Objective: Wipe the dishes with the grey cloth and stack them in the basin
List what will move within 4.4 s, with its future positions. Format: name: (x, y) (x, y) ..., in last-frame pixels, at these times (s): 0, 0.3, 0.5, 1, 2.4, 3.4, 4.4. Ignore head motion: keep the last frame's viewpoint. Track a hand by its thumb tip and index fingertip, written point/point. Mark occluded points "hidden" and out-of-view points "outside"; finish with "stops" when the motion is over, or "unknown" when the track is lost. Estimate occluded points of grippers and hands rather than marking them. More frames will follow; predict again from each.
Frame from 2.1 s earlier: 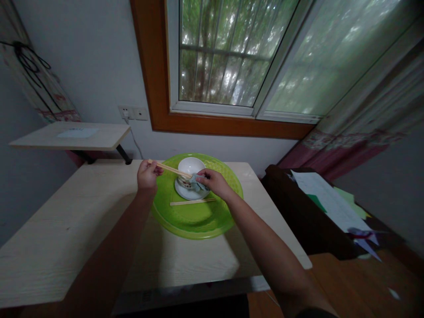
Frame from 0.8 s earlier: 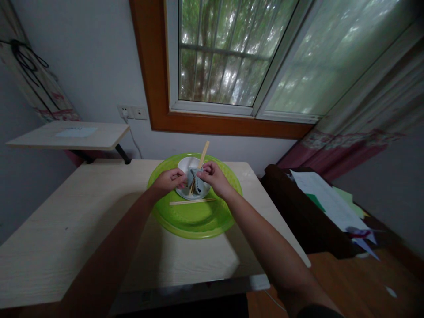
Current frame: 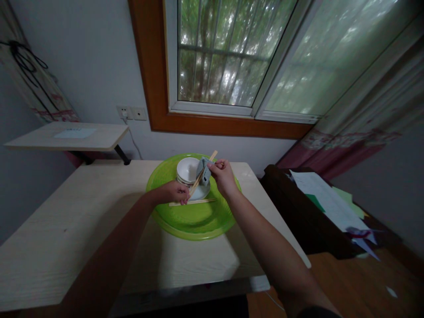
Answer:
grey cloth: (204, 171) (207, 167) (204, 170) (207, 169) (198, 180) (205, 171) (211, 167)
pair of wooden chopsticks: (199, 177) (201, 179) (197, 181) (193, 183) (193, 180) (200, 173) (202, 171)
left hand: (190, 198)/(188, 202) (191, 199)/(189, 203) (193, 198)/(192, 200) (191, 193)/(185, 200) (189, 190)/(185, 196) (188, 183)/(184, 192) (187, 184)/(184, 187)
right hand: (209, 164)/(218, 163) (213, 162)/(222, 162) (210, 164)/(218, 163) (213, 162)/(221, 163) (200, 172)/(209, 168) (211, 163)/(221, 159) (217, 160)/(226, 159)

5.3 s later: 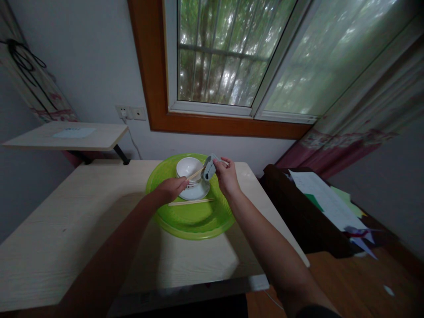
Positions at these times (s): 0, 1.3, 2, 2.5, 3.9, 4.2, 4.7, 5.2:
grey cloth: (209, 169) (201, 177) (190, 197) (188, 198) (213, 163) (220, 163) (190, 180) (200, 175)
pair of wooden chopsticks: (200, 171) (196, 173) (186, 190) (177, 178) (191, 177) (186, 175) (182, 177) (173, 169)
left hand: (188, 183)/(185, 189) (186, 177)/(184, 188) (188, 182)/(186, 181) (170, 165)/(167, 170) (180, 172)/(175, 170) (175, 170)/(170, 167) (182, 174)/(180, 173) (157, 160)/(152, 160)
right hand: (215, 160)/(223, 159) (204, 167)/(213, 163) (186, 189)/(193, 180) (185, 192)/(191, 182) (220, 160)/(226, 159) (227, 159)/(233, 158) (190, 182)/(190, 173) (200, 176)/(200, 168)

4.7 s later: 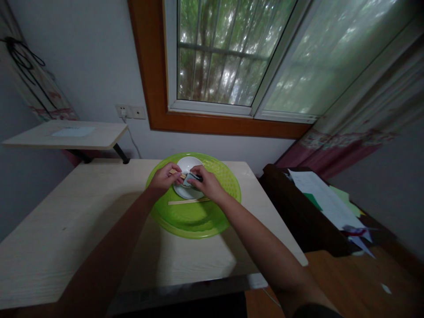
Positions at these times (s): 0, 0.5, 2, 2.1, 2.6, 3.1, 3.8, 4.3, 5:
grey cloth: (190, 179) (199, 174) (206, 170) (206, 170) (206, 171) (205, 171) (196, 180) (191, 183) (188, 179)
pair of wooden chopsticks: (182, 176) (174, 168) (194, 201) (194, 201) (194, 202) (194, 200) (220, 199) stops
left hand: (182, 173)/(179, 172) (157, 160)/(152, 159) (171, 203)/(174, 201) (170, 206)/(174, 201) (173, 207)/(175, 201) (174, 206)/(175, 201) (187, 179)/(187, 172) (186, 180)/(186, 179) (187, 180)/(186, 177)
right hand: (189, 181)/(190, 172) (200, 175)/(200, 167) (209, 164)/(212, 160) (209, 164)/(212, 160) (208, 165)/(211, 161) (207, 165)/(211, 161) (196, 173)/(198, 171) (193, 177)/(194, 174) (194, 178)/(196, 174)

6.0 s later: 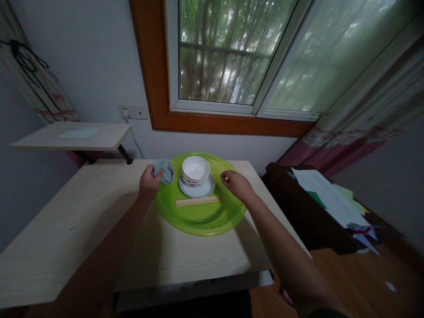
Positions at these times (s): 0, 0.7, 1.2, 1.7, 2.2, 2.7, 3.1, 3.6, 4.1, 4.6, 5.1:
grey cloth: (164, 170) (184, 166) (196, 164) (167, 162) (166, 196) (161, 196) (179, 187) (158, 200) (183, 186) (150, 187) (178, 182)
green plastic basin: (200, 193) (220, 191) (232, 187) stops
left hand: (163, 170)/(161, 170) (184, 167)/(182, 166) (195, 166)/(193, 164) (168, 163)/(166, 161) (162, 205)/(164, 197) (127, 199)/(129, 190) (129, 201)/(130, 194) (130, 201)/(132, 193) stops
right hand: (224, 180)/(221, 178) (249, 181)/(244, 178) (256, 177)/(252, 175) (258, 178)/(254, 174) (200, 236)/(193, 231) (151, 219)/(150, 201) (171, 200)/(174, 188) (148, 220)/(148, 205) (176, 199)/(179, 185) (141, 203)/(140, 192) (170, 193)/(174, 182)

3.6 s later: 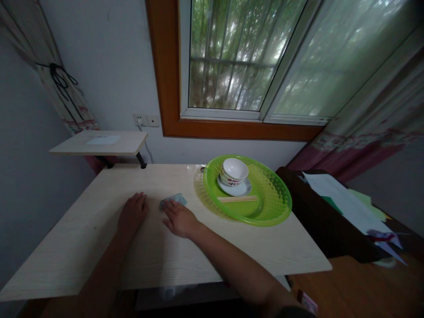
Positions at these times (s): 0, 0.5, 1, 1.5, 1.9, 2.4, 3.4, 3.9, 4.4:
grey cloth: (173, 202) (196, 189) (164, 190) (190, 186) (183, 203) (192, 195) (192, 198) (168, 184) (191, 208)
left hand: (146, 203)/(148, 196) (146, 203)/(148, 196) (146, 203)/(149, 196) (146, 203)/(149, 196) (158, 205)/(163, 195) (189, 200)/(194, 194) (189, 207)/(194, 197) (168, 192)/(170, 184) (187, 220)/(193, 208)
right hand: (164, 222)/(164, 207) (189, 202)/(192, 188) (156, 205)/(155, 194) (184, 197)/(186, 186) (183, 220)/(178, 206) (208, 220)/(200, 209) (208, 222)/(200, 217) (208, 222)/(201, 218) (207, 223)/(202, 209)

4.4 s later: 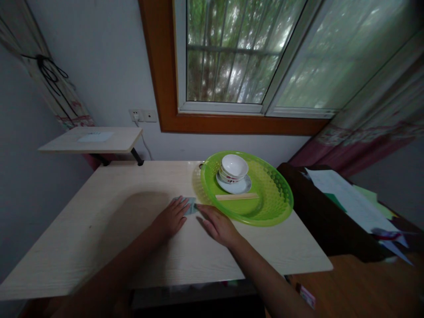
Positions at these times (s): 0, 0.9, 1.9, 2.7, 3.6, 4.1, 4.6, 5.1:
grey cloth: (189, 206) (172, 203) (199, 208) (177, 224) (206, 215) (157, 227) (188, 197) (202, 222)
left hand: (185, 219)/(191, 206) (167, 215)/(173, 203) (194, 214)/(203, 207) (144, 199)/(146, 191) (139, 195)/(141, 187) stops
right hand: (204, 223)/(199, 208) (204, 222)/(197, 216) (211, 226)/(204, 219) (182, 247)/(175, 227) (203, 231)/(206, 217) (157, 253)/(155, 239) (185, 211)/(185, 202) (205, 242)/(200, 232)

